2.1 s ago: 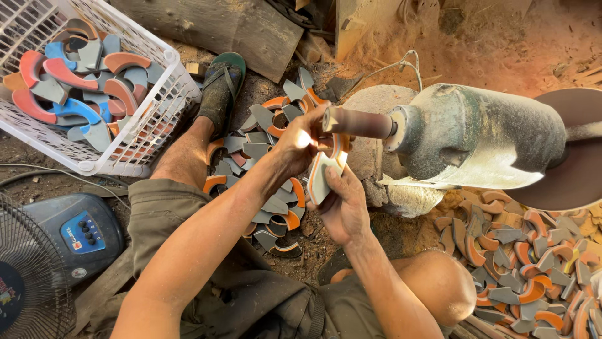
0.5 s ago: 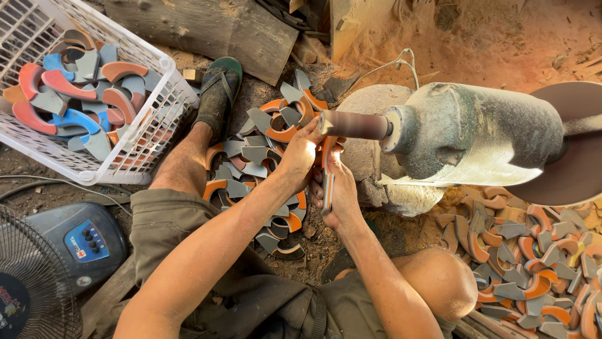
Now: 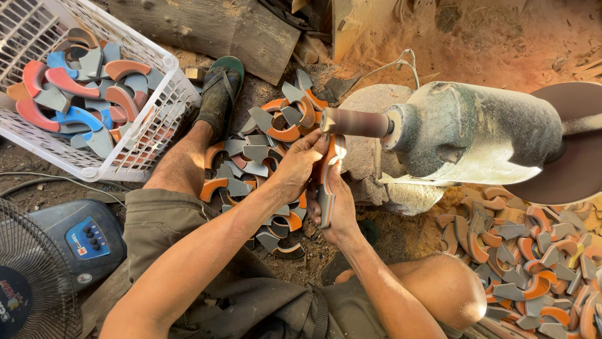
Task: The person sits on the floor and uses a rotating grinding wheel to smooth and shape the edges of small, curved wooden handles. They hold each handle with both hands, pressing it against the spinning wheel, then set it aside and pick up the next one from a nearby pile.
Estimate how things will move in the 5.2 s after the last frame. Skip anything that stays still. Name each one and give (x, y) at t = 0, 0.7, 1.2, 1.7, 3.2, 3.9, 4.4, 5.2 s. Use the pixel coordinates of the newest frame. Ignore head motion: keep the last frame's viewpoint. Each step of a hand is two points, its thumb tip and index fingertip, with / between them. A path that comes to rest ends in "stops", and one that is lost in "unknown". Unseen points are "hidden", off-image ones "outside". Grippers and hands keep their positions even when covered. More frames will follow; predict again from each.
curved orange and grey wooden handle: (327, 181) (345, 105) (346, 100) (344, 101) (330, 110) (338, 177) (331, 146) (335, 130)
left hand: (324, 137)/(337, 137) (321, 113)/(330, 105) (325, 105)/(335, 99) (325, 110)/(334, 104) (327, 122)/(337, 115) (324, 156)/(329, 147) (325, 126)/(329, 109) (334, 111)/(334, 99)
right hand: (339, 168)/(317, 184) (312, 143)/(313, 150) (314, 132)/(312, 139) (313, 140)/(317, 151) (328, 159)/(330, 160) (342, 159)/(334, 166) (314, 158)/(315, 167) (317, 148)/(322, 159)

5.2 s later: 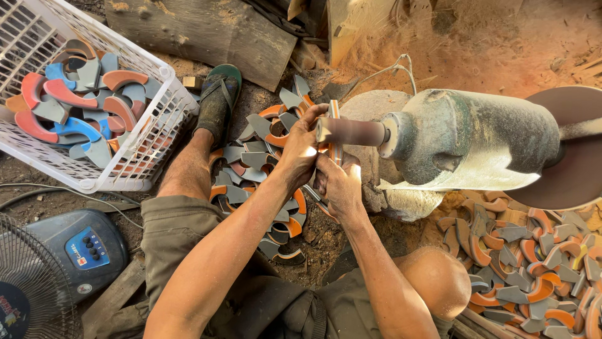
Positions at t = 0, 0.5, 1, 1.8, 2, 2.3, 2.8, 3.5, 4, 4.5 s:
curved orange and grey wooden handle: (335, 141) (331, 162) (335, 147) (336, 164) (336, 174) (331, 175) (338, 133) (330, 174) (327, 165) (327, 190)
left hand: (334, 122)/(334, 109) (325, 139)/(334, 128) (332, 127)/(335, 114) (328, 135)/(338, 127) (329, 148)/(340, 138) (322, 155)/(335, 148) (331, 113)/(341, 105) (324, 141)/(331, 130) (323, 126)/(329, 115) (318, 153)/(323, 146)
right hand: (317, 159)/(323, 171) (313, 177)/(315, 189) (318, 167)/(323, 179) (319, 179)/(322, 193) (318, 190)/(321, 205) (319, 201)/(322, 213) (333, 158)/(332, 164) (318, 177)/(312, 189) (317, 162)/(313, 172) (336, 174)/(328, 172)

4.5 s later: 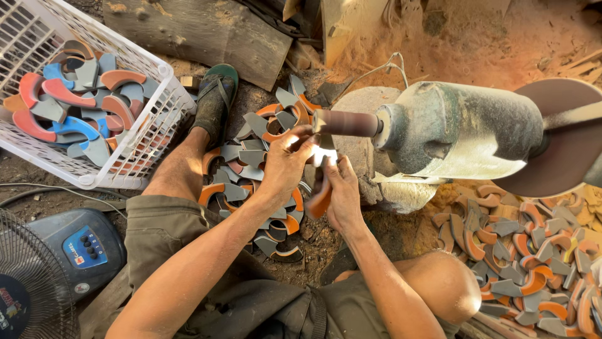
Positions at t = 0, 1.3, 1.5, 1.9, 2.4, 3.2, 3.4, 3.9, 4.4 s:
curved orange and grey wooden handle: (323, 177) (326, 153) (325, 167) (325, 176) (326, 177) (331, 148) (332, 168) (330, 184) (324, 148)
left hand: (314, 141)/(319, 134) (324, 109)/(332, 106) (321, 118)/(334, 120) (321, 129)/(336, 132) (317, 135)/(334, 131) (325, 113)/(337, 107) (321, 128)/(337, 125) (317, 150)/(326, 140) (316, 108)/(326, 103)
right hand: (331, 161)/(324, 160) (332, 135)/(320, 141) (330, 151)/(319, 157) (331, 158)/(316, 166) (339, 157)/(324, 165) (341, 127)/(331, 131) (340, 149)/(329, 148) (338, 167)/(320, 174) (331, 132)/(316, 140)

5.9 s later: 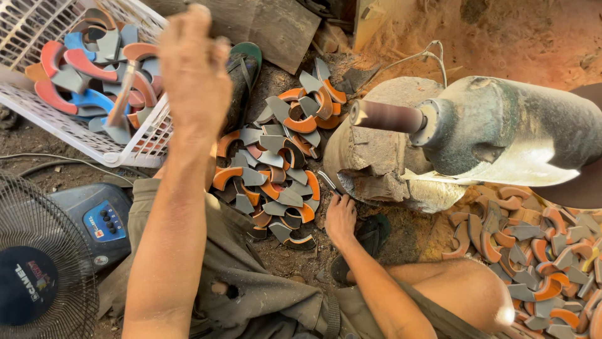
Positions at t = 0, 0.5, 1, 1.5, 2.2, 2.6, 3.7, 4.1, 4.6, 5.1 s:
curved orange and grey wooden handle: (327, 182) (334, 194) (387, 205) (391, 194) (386, 176) (386, 169) (374, 100) (375, 119) (381, 157) (384, 174)
left hand: (214, 46)/(205, 15) (307, 179)/(314, 176) (347, 182)/(349, 164) (350, 149)/(358, 136) (355, 146)/(364, 134) (356, 136)/(367, 128) (352, 73)/(361, 76) (352, 90)/(360, 93) (353, 118)/(364, 117) (358, 134)/(366, 130)
right hand: (334, 215)/(337, 200) (331, 217)/(334, 205) (369, 188)/(365, 168) (330, 182)/(333, 179) (334, 173)/(334, 172) (336, 174)/(335, 171) (350, 141)/(348, 144) (348, 159)/(346, 158) (341, 172)/(340, 170) (337, 182)/(339, 172)

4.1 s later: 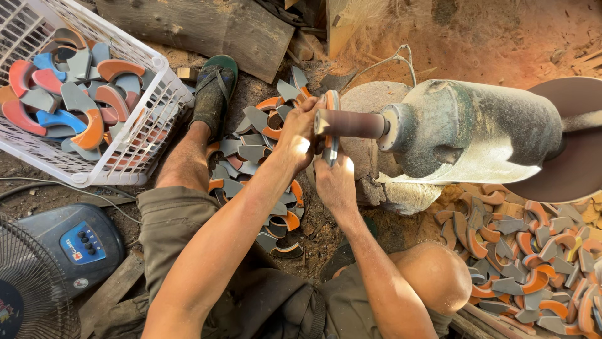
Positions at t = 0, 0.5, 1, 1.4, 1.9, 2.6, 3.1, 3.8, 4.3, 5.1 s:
curved orange and grey wooden handle: (332, 128) (330, 159) (333, 168) (335, 171) (331, 166) (326, 127) (327, 124) (328, 168) (329, 173) (325, 143)
left hand: (321, 99)/(329, 102) (323, 126)/(334, 125) (328, 142)/(337, 137) (336, 157)/(341, 152) (329, 147)/(334, 141) (316, 92)/(321, 95) (317, 92)/(322, 97) (323, 141)/(332, 140) (329, 152)/(335, 145) (314, 108)/(320, 113)
right hand: (324, 166)/(322, 165) (317, 180)/(316, 177) (315, 189)/(316, 179) (305, 186)/(306, 178) (295, 186)/(293, 175) (316, 159)/(310, 159) (317, 158)/(312, 157) (298, 190)/(296, 189) (284, 190)/(282, 176) (300, 168)/(296, 171)

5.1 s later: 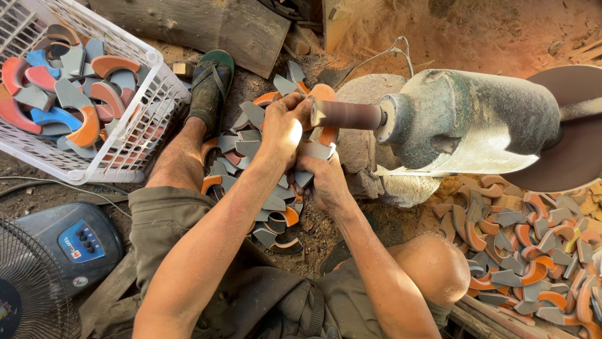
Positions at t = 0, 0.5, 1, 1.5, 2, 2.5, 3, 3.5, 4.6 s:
curved orange and grey wooden handle: (322, 135) (322, 110) (322, 132) (329, 164) (338, 167) (338, 161) (338, 161) (337, 147) (337, 161)
left hand: (310, 99)/(317, 104) (310, 77)/(315, 81) (315, 95)/(322, 98) (323, 137)/(332, 135) (323, 147)/(336, 130) (322, 143)/(334, 126) (324, 143)/(333, 122) (325, 108)/(333, 100) (317, 117)/(328, 103)
right hand: (297, 159)/(293, 163) (302, 138)/(297, 145) (297, 157)/(292, 161) (289, 188)/(287, 181) (355, 184)/(341, 175) (354, 169)/(353, 176) (356, 167)/(354, 173) (347, 152)/(338, 158) (350, 159)/(341, 159)

